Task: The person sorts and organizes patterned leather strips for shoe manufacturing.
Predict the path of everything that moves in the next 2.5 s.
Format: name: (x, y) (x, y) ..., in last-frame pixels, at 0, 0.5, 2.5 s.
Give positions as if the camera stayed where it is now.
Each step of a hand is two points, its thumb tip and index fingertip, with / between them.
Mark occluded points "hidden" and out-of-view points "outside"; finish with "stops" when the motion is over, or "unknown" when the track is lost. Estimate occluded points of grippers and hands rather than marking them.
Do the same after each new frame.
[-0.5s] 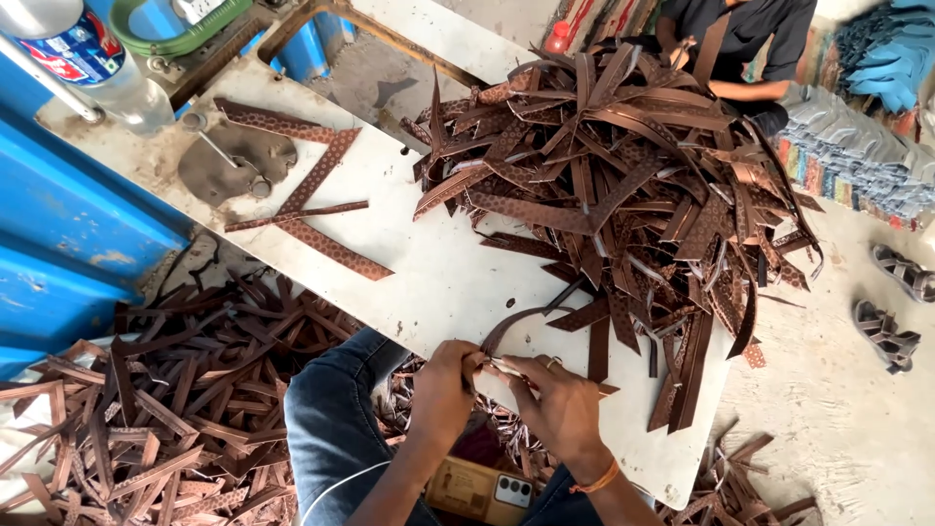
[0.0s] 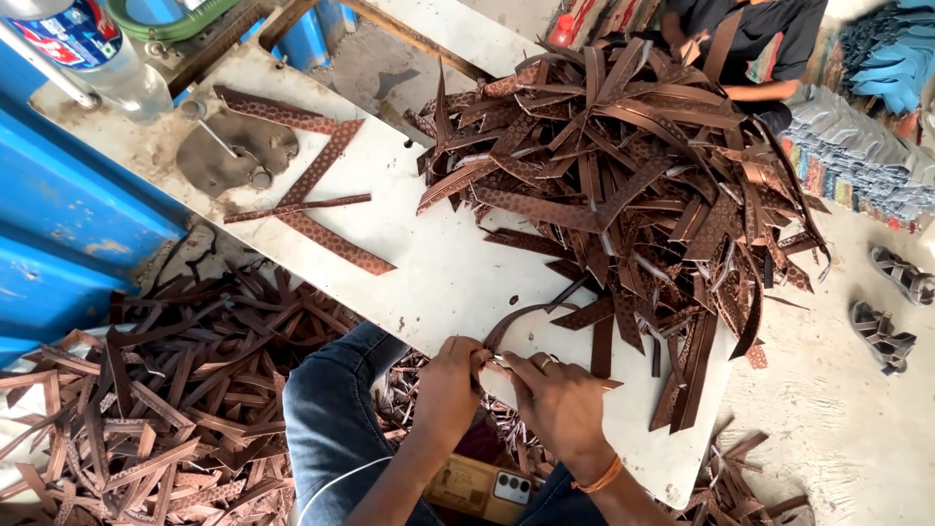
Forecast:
brown V-shaped leather strip: (497, 332) (494, 332) (580, 227)
right hand: (514, 374)/(511, 355) (509, 372)/(507, 354) (555, 307)/(559, 286)

